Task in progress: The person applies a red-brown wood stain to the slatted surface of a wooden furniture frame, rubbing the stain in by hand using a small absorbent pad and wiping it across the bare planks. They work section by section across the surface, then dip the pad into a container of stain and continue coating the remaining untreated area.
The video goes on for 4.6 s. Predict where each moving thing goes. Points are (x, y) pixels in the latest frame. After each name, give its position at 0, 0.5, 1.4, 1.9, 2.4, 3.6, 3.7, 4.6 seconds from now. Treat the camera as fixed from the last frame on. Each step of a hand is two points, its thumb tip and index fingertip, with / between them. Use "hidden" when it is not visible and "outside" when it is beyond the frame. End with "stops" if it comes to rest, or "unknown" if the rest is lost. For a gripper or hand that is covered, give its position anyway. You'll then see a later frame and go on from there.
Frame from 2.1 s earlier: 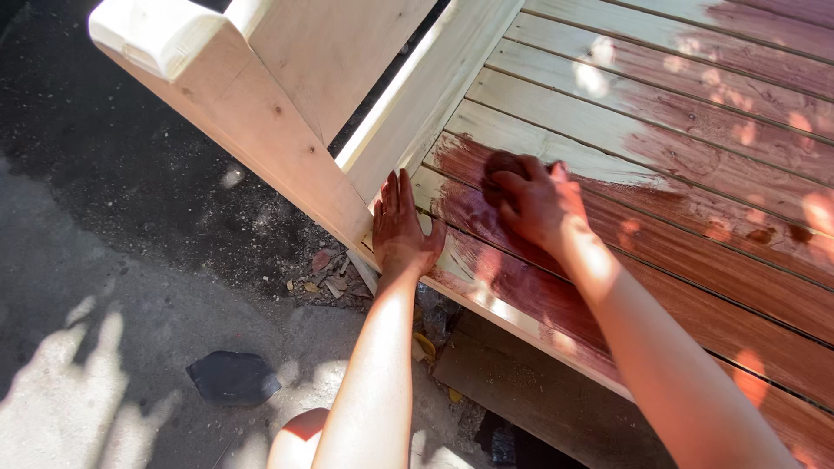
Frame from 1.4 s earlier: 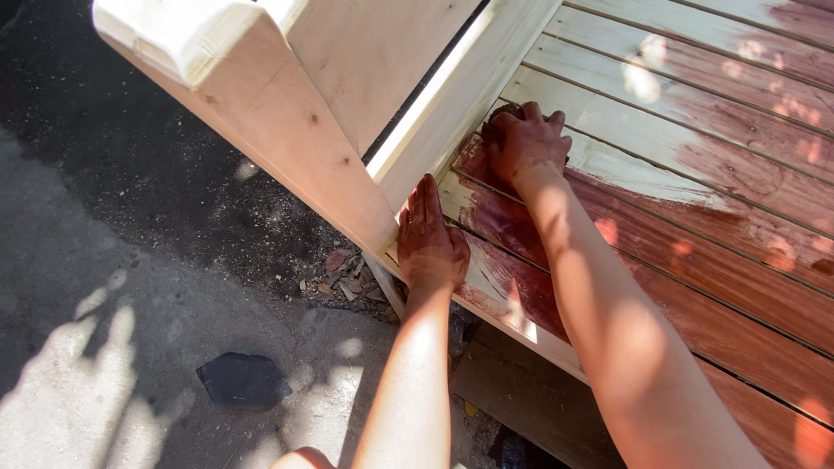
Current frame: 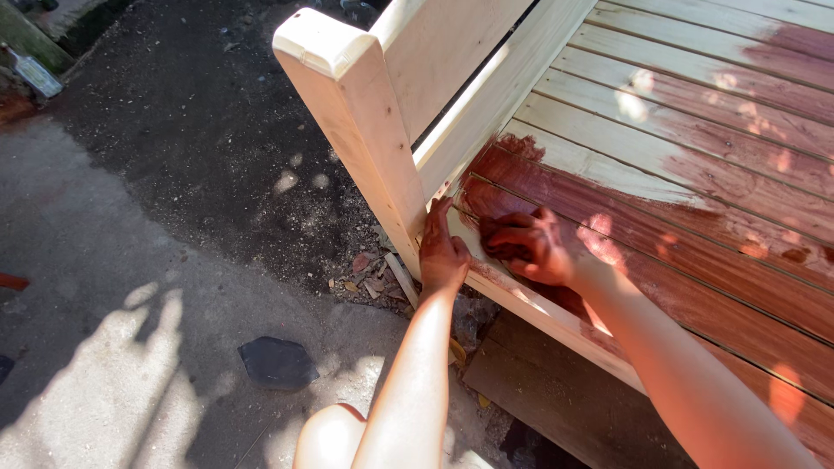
stain-soaked red-brown cloth pad: (503, 237) (527, 199) (518, 194) (476, 236) (526, 270) (445, 239) (450, 233) (504, 244)
left hand: (451, 238)/(449, 196) (482, 231)/(477, 214) (434, 267)/(438, 243) (432, 239)/(393, 223) (425, 240)/(375, 228) (409, 243)/(378, 248) (410, 241)/(377, 252) (425, 239)/(393, 230)
right hand: (515, 268)/(493, 242) (533, 209)/(528, 181) (517, 213)/(511, 179) (474, 250)/(461, 226) (534, 291)/(512, 272) (447, 257)/(430, 235) (464, 245)/(442, 224) (508, 251)/(485, 231)

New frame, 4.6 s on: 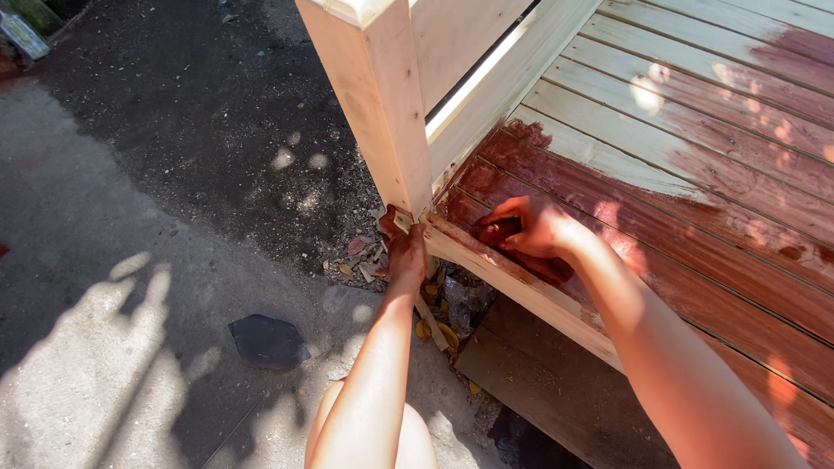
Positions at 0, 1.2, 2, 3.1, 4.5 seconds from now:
stain-soaked red-brown cloth pad: (502, 233) (430, 217) (622, 347) outside (600, 343)
left hand: (421, 225)/(390, 215) (418, 226)/(387, 200) (539, 248)/(545, 221) (712, 399)/(728, 360) (575, 278)/(586, 258)
right hand: (505, 240)/(483, 219) (434, 221)/(428, 210) (604, 352)/(611, 330) outside (579, 364)/(605, 335)

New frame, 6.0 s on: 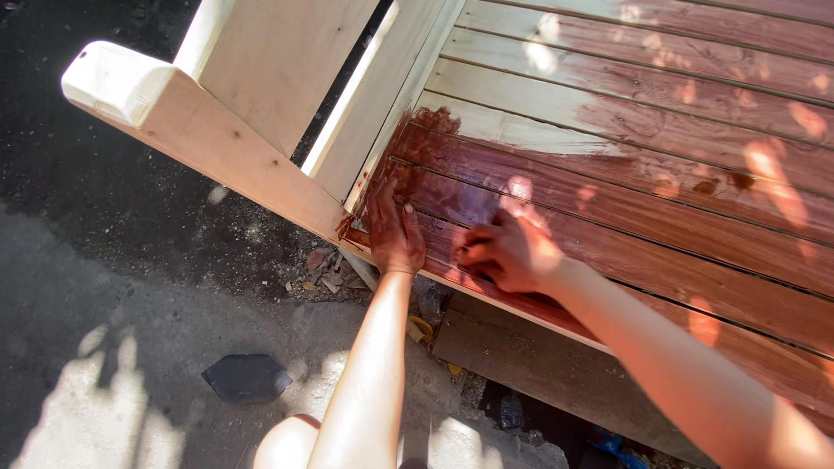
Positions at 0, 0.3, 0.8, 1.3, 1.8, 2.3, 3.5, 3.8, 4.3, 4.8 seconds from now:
stain-soaked red-brown cloth pad: (482, 255) (391, 191) (418, 211) (435, 126) (515, 206) (519, 179) (740, 235) (714, 207) (474, 125) (764, 204)
left hand: (408, 205)/(394, 178) (393, 205)/(373, 181) (400, 203)/(371, 179) (397, 204)/(367, 179) (393, 199)/(372, 174) (405, 205)/(393, 167) (499, 223)/(474, 169) (476, 184)/(456, 157) (469, 178)/(441, 105) (504, 184)/(459, 119)
right hand: (488, 272)/(466, 261) (393, 206)/(376, 191) (427, 235)/(410, 218) (428, 141)/(427, 115) (517, 227)/(514, 199) (499, 196)/(505, 171) (728, 241)/(759, 216) (693, 212)/(713, 190) (471, 131)/(468, 109) (745, 211)/(772, 188)

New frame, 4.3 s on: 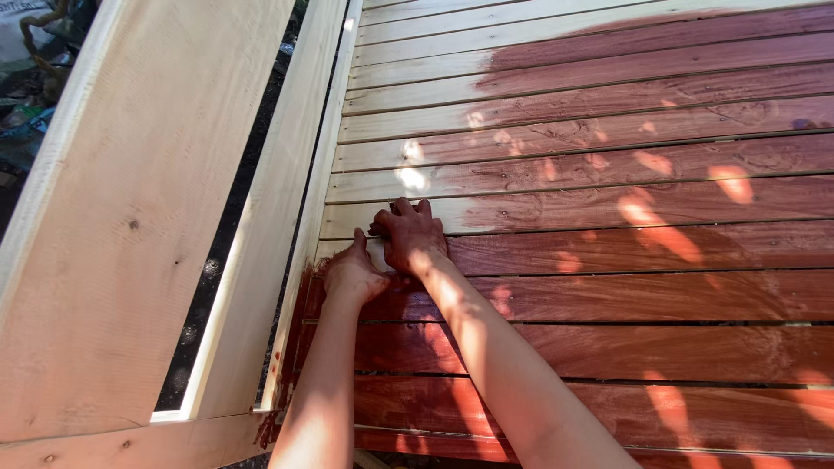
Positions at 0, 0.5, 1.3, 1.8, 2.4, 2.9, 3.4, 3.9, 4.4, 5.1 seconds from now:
stain-soaked red-brown cloth pad: (390, 234) (667, 213) (641, 231) (344, 249) (506, 220) (605, 270) (598, 251) (827, 316) (741, 289) (680, 274)
left hand: (405, 283)/(355, 223) (440, 276)/(376, 230) (445, 276)/(387, 232) (350, 286)/(319, 250) (421, 277)/(397, 234) (610, 316)/(572, 240) (623, 285)/(584, 212) outside (733, 324)/(761, 260) (677, 313)/(642, 241)
right hand: (389, 242)/(379, 222) (656, 224)/(666, 198) (625, 242)/(631, 216) (340, 264)/(341, 246) (496, 241)/(492, 215) (615, 254)/(622, 228) (735, 257)/(732, 243) outside (812, 239)/(811, 226) (706, 248)/(707, 236)

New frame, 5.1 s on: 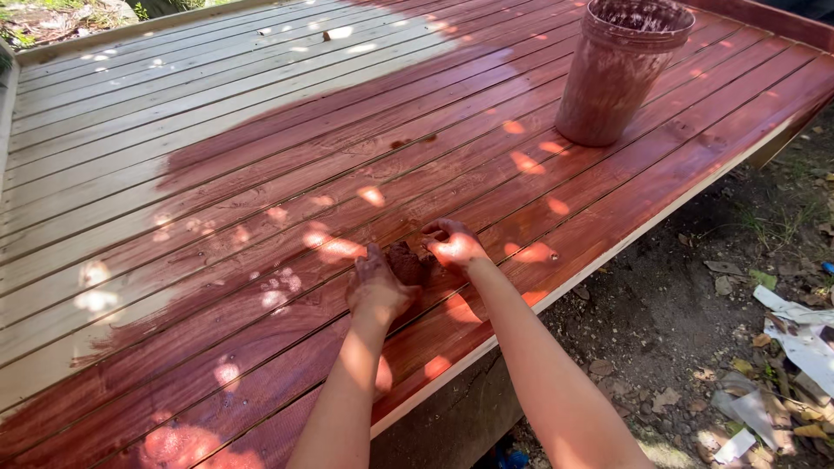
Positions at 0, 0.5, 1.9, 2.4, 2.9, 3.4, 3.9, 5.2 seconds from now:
stain-soaked red-brown cloth pad: (409, 264) (436, 263) (430, 268) (386, 313) (505, 244) (445, 291) (404, 309) (223, 335)
left hand: (420, 293)/(376, 253) (426, 209)/(415, 210) (473, 302)/(434, 250) (407, 352)/(401, 317) (550, 261)/(543, 241) (470, 322)/(467, 300) (438, 337)/(432, 300) (255, 340)/(235, 310)
right hand: (422, 238)/(423, 230) (451, 213)/(431, 227) (476, 211)/(476, 203) (485, 200)/(483, 194) (570, 195)/(570, 188) (472, 205)/(469, 198) (497, 197)/(496, 191) (363, 235)/(363, 227)

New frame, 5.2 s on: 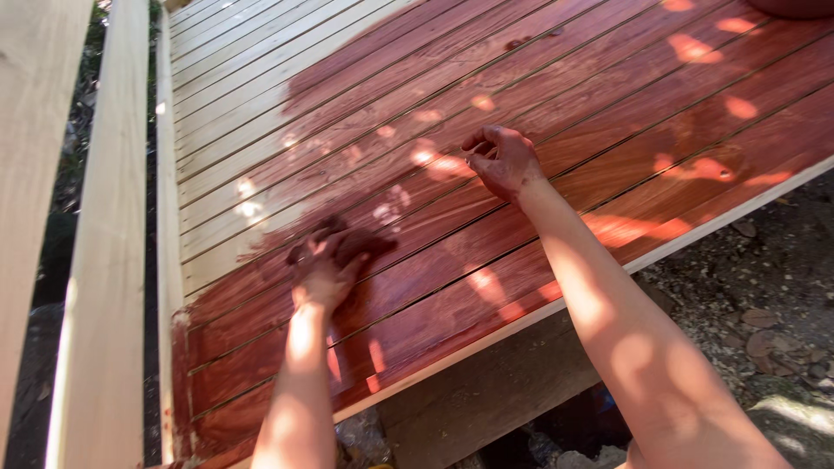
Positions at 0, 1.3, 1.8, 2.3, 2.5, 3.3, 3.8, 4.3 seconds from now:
stain-soaked red-brown cloth pad: (341, 250) (549, 202) (512, 208) (400, 234) (405, 236) (423, 247) (486, 198) (537, 112)
left hand: (368, 257)/(349, 229) (586, 233)/(567, 193) (546, 249)/(518, 209) (423, 247)/(383, 206) (406, 226)/(357, 200) (408, 198)/(392, 204) (493, 82)/(469, 95) (546, 161)/(482, 125)
right hand: (469, 157)/(469, 148) (548, 147)/(540, 136) (531, 155)/(527, 149) (491, 166)/(488, 159) (484, 182)/(481, 171) (492, 192)/(490, 179) (486, 152)/(475, 147) (552, 83)/(545, 66)

